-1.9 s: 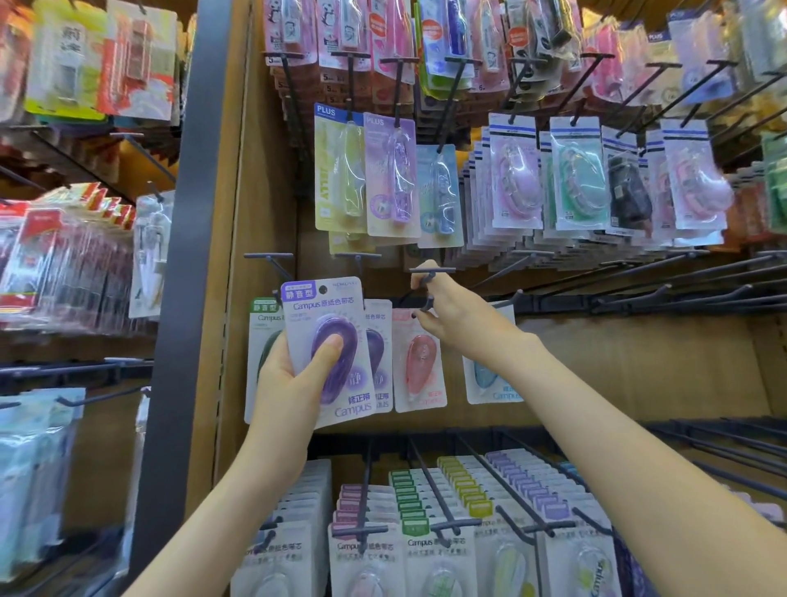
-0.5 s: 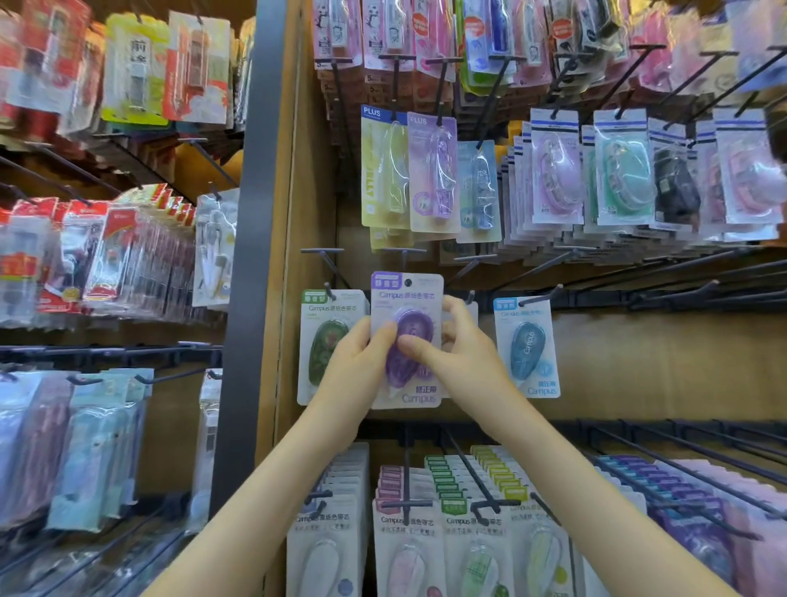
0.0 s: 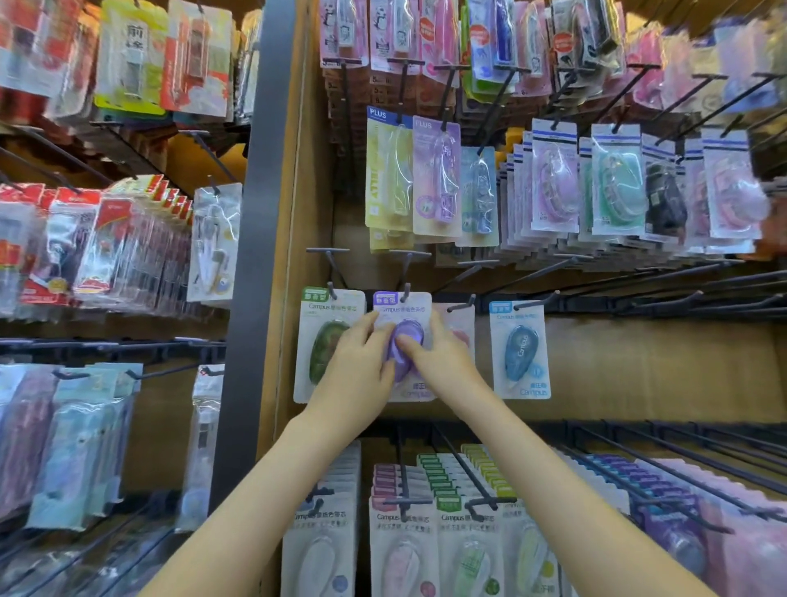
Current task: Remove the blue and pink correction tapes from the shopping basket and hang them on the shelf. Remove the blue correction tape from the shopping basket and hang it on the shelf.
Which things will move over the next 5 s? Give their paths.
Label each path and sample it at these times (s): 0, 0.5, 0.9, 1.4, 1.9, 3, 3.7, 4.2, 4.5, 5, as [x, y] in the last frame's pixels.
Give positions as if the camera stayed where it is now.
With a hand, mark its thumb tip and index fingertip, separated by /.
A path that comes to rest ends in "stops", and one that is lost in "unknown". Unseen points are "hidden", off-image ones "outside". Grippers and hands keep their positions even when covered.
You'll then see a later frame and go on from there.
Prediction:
left hand: [392, 350]/[391, 311] [580, 477]/[559, 414] outside unknown
right hand: [399, 329]/[422, 301] [598, 481]/[586, 412] outside unknown

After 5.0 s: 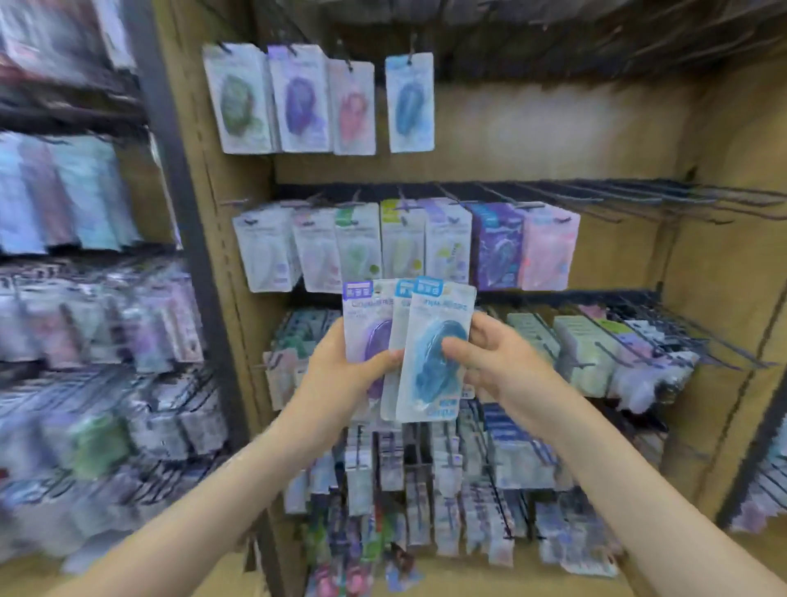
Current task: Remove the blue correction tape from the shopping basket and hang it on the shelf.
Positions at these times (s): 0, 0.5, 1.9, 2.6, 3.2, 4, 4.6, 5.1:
purple correction tape pack: [371, 345] [212, 151] [310, 101] [333, 103] [294, 110] [254, 102] [269, 106] [275, 96]
blue correction tape pack: [434, 351] [361, 159] [418, 106] [381, 97] [381, 97] hidden hidden hidden
blue correction tape pack: [398, 347] [281, 164] [355, 109] [427, 99] [424, 101] [407, 104] stops
left hand: [404, 356]/[391, 331] [247, 161]/[221, 116] [333, 110]/[321, 73] [351, 110]/[335, 76] [311, 111]/[297, 84] [269, 97]/[242, 73] [286, 106]/[267, 79] [292, 101]/[281, 68]
right hand: [442, 345]/[432, 322] [359, 148]/[356, 125] [410, 82]/[425, 45] [414, 91]/[436, 61] [412, 79]/[429, 35] [340, 112]/[354, 72] [345, 113]/[358, 53] [304, 92]/[311, 44]

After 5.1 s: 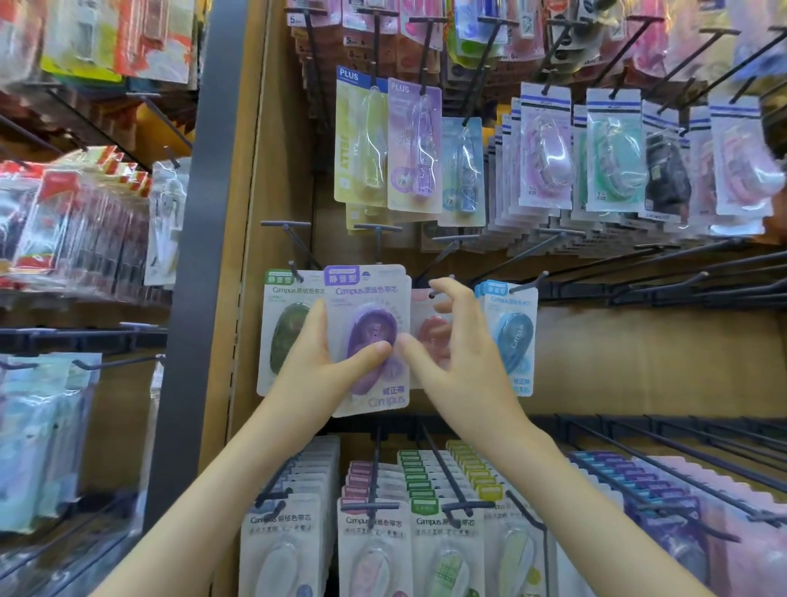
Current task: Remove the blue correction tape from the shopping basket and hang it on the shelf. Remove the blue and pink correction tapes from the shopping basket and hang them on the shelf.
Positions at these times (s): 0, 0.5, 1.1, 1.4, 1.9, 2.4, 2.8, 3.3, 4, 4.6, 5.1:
purple correction tape pack: [368, 340] [379, 326] stops
blue correction tape pack: hidden hidden hidden hidden hidden hidden hidden hidden hidden outside [280, 413]
pink correction tape pack: hidden hidden hidden hidden hidden hidden hidden hidden hidden outside [470, 334]
left hand: [390, 346]/[369, 300] [398, 327]/[372, 293] [376, 363]/[367, 308] outside/[578, 504] unknown
right hand: [402, 332]/[422, 278] [398, 309]/[404, 250] [399, 336]/[414, 276] [614, 523]/[594, 437] unknown

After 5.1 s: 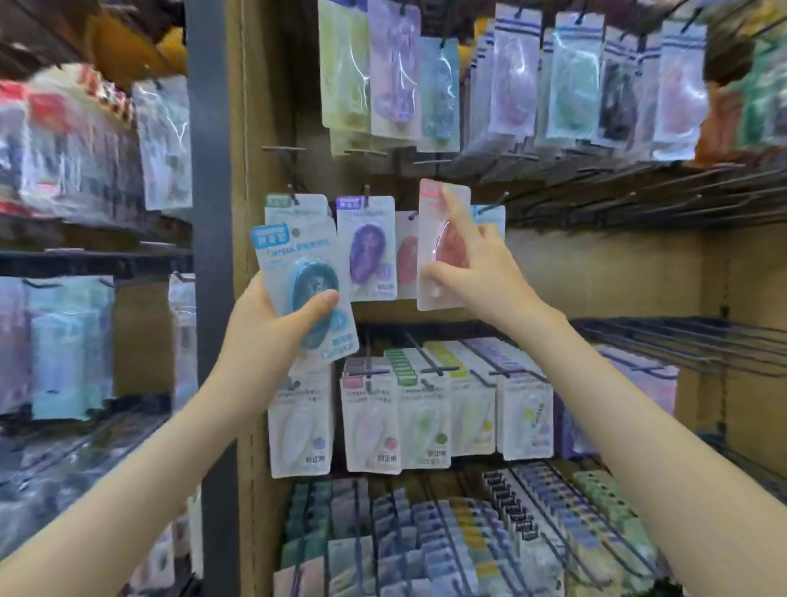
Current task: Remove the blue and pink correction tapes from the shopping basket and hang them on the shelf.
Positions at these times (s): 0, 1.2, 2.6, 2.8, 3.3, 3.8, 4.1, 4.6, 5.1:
blue correction tape pack: [306, 295] [326, 268] [512, 243] [509, 245] [479, 251] [491, 248] stops
pink correction tape pack: [444, 245] [415, 254] stops
left hand: [331, 290]/[320, 258] [352, 259]/[332, 228] [392, 277]/[378, 223] [389, 284]/[381, 235] [388, 281]/[381, 231] [656, 424]/[623, 370] outside outside outside
right hand: [425, 259]/[443, 181] [407, 268]/[414, 217] [498, 230]/[520, 182] [497, 231]/[513, 185] [459, 251]/[488, 203] [650, 387]/[664, 332] outside outside outside

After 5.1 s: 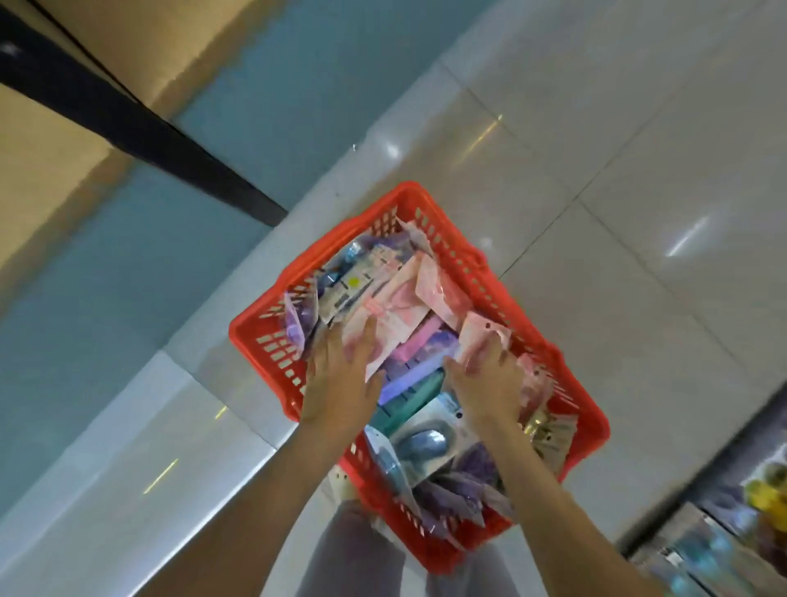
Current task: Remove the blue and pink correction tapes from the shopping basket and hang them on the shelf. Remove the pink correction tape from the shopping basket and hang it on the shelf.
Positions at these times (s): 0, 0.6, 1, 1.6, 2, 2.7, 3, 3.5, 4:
pink correction tape pack: [373, 332] [371, 348] [342, 358] [377, 369] hidden hidden hidden hidden hidden
pink correction tape pack: [480, 348] [477, 356] [472, 345] [496, 345] hidden hidden hidden hidden hidden
left hand: [375, 375]/[367, 321] [394, 375]/[338, 284] [365, 370]/[321, 303] [407, 393]/[360, 310] unknown
right hand: [445, 358]/[493, 334] [517, 394]/[523, 340] [430, 335]/[497, 324] [500, 455]/[475, 281] unknown

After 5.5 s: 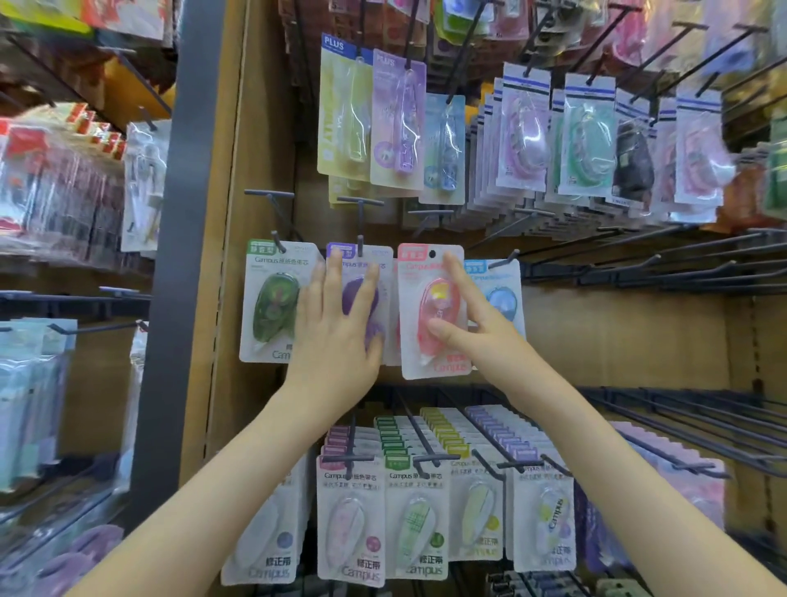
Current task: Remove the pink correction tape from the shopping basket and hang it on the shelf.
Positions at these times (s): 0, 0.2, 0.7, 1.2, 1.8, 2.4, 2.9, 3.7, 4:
pink correction tape pack: [434, 311] [434, 310] [414, 314] [476, 335] hidden hidden hidden hidden hidden
left hand: [373, 329]/[364, 267] [375, 318]/[371, 256] [374, 319]/[370, 257] [694, 586]/[642, 486] unknown
right hand: [422, 314]/[442, 247] [427, 313]/[445, 248] [406, 319]/[428, 262] [685, 561]/[670, 475] unknown

